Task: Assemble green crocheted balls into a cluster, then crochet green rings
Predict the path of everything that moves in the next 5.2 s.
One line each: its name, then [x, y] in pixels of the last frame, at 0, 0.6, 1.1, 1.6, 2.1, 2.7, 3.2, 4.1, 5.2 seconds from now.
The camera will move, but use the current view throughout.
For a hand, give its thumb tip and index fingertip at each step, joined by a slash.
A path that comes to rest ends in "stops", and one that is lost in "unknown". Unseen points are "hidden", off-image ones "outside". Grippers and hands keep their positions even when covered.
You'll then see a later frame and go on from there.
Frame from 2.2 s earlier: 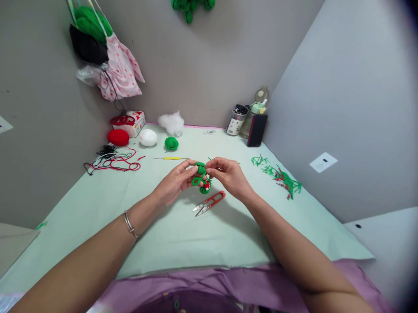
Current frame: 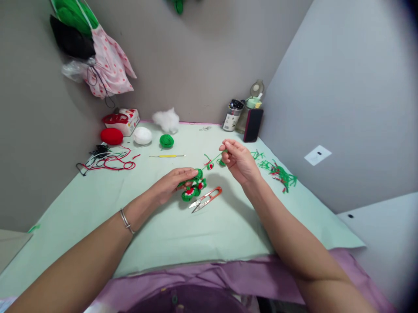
green crocheted ball cluster: [193, 186] [188, 176] [188, 175] [189, 175] [190, 176] [192, 185] [195, 190] [196, 191] [186, 176]
thin metal sewing needle: [223, 150] [199, 165] [197, 167] [196, 168] [196, 169] [195, 169] [196, 170] [217, 153] [198, 167]
left hand: [201, 172]/[191, 183] [193, 163]/[193, 168] [195, 168]/[191, 164] [194, 168]/[191, 166] [197, 170]/[192, 168] [202, 176]/[195, 180] [203, 179]/[197, 185] [206, 187]/[201, 190] [194, 168]/[192, 163]
right hand: [224, 143]/[224, 144] [202, 165]/[200, 168] [201, 169]/[200, 173] [200, 169]/[198, 171] [197, 169]/[201, 172] [200, 168]/[197, 169] [197, 169]/[199, 173] [215, 149]/[219, 156] [204, 168]/[203, 174]

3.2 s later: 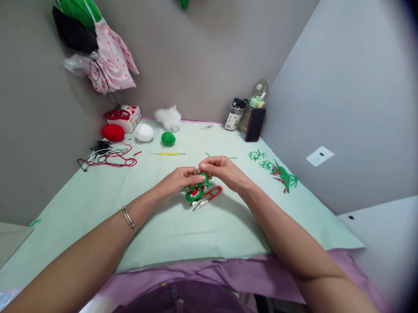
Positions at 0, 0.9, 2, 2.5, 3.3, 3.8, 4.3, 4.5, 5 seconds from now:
green crocheted ball cluster: [197, 188] [198, 189] [188, 174] [190, 174] [189, 175] [191, 177] [194, 186] [195, 190] [188, 182]
thin metal sewing needle: [199, 168] [222, 152] [201, 165] [199, 166] [197, 167] [197, 165] [206, 162] [214, 155] [206, 162]
left hand: [206, 177]/[199, 183] [208, 185]/[202, 188] [197, 166]/[195, 161] [198, 170]/[194, 163] [198, 169]/[192, 163] [201, 175]/[201, 170] [205, 177]/[205, 180] [205, 177]/[204, 185] [194, 164]/[197, 163]
right hand: [200, 167]/[201, 171] [219, 147]/[222, 154] [207, 166]/[205, 172] [201, 168]/[201, 171] [196, 167]/[200, 170] [200, 166]/[200, 168] [206, 157]/[209, 162] [213, 152]/[218, 157] [211, 155]/[215, 159]

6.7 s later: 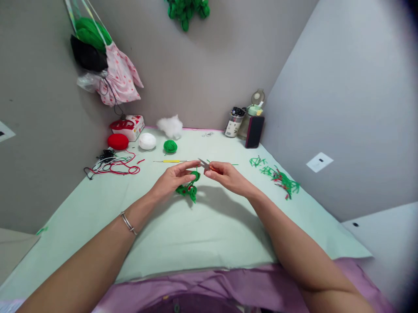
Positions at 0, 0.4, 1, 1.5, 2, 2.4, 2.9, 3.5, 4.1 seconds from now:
red-handled thread snips: [210, 168] [207, 173] [209, 171] [207, 212] stops
small red, white and green crocheted piece: [212, 171] [212, 171] [212, 171] [212, 171] [212, 171] [212, 171] [200, 170] [174, 162] [177, 160]
left hand: [197, 176]/[200, 163] [196, 176]/[199, 160] [196, 177]/[199, 161] [198, 176]/[206, 172] [187, 165]/[193, 165] [185, 164]/[190, 163] [200, 175]/[199, 169] [178, 160]/[175, 162] [185, 159]/[182, 163]
right hand: [205, 172]/[214, 179] [204, 175]/[210, 186] [208, 175]/[216, 184] [202, 178]/[200, 178] [246, 156]/[249, 141] [217, 173]/[212, 173] [204, 171]/[205, 175] [221, 168]/[222, 169] [204, 167]/[196, 160]

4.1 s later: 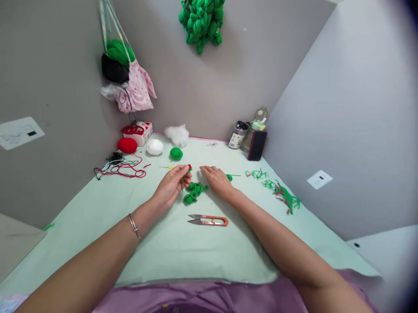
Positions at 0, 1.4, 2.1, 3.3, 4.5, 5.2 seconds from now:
small red, white and green crocheted piece: [189, 168] [199, 178] [199, 179] [194, 181] hidden hidden
thin metal sewing needle: [201, 168] hidden hidden [210, 168] [202, 174] [202, 176]
left hand: [192, 167]/[189, 171] [205, 185]/[202, 190] [206, 186]/[202, 193] [198, 172]/[202, 173] [196, 178]/[203, 169] [197, 180]/[203, 171]
right hand: [208, 175]/[200, 168] [204, 177]/[202, 178] [201, 181]/[199, 182] [209, 167]/[208, 170] [199, 177]/[201, 179] [200, 177]/[201, 180]

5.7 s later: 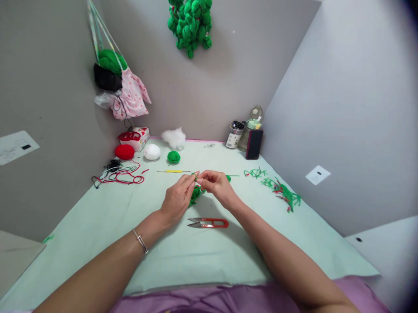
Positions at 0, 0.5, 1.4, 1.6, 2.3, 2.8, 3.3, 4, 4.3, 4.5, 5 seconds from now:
left hand: [195, 183]/[201, 174] [197, 183]/[202, 182] [195, 181]/[201, 179] [193, 181]/[201, 172] [194, 182]/[203, 172] [195, 183]/[201, 174] [193, 183]/[200, 175] [188, 187]/[200, 176] [187, 187]/[199, 175] [186, 187]/[199, 177] [194, 180]/[193, 180]

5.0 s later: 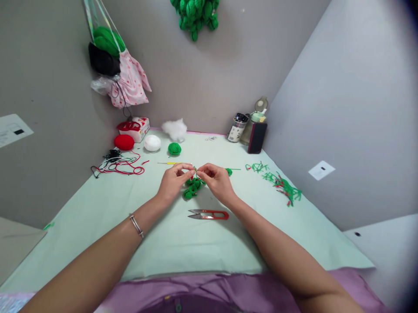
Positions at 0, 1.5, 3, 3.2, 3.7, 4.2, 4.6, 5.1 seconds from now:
left hand: [195, 172]/[194, 172] [197, 171]/[194, 172] [199, 168]/[193, 185] [198, 170]/[199, 174] [194, 171]/[202, 167] stops

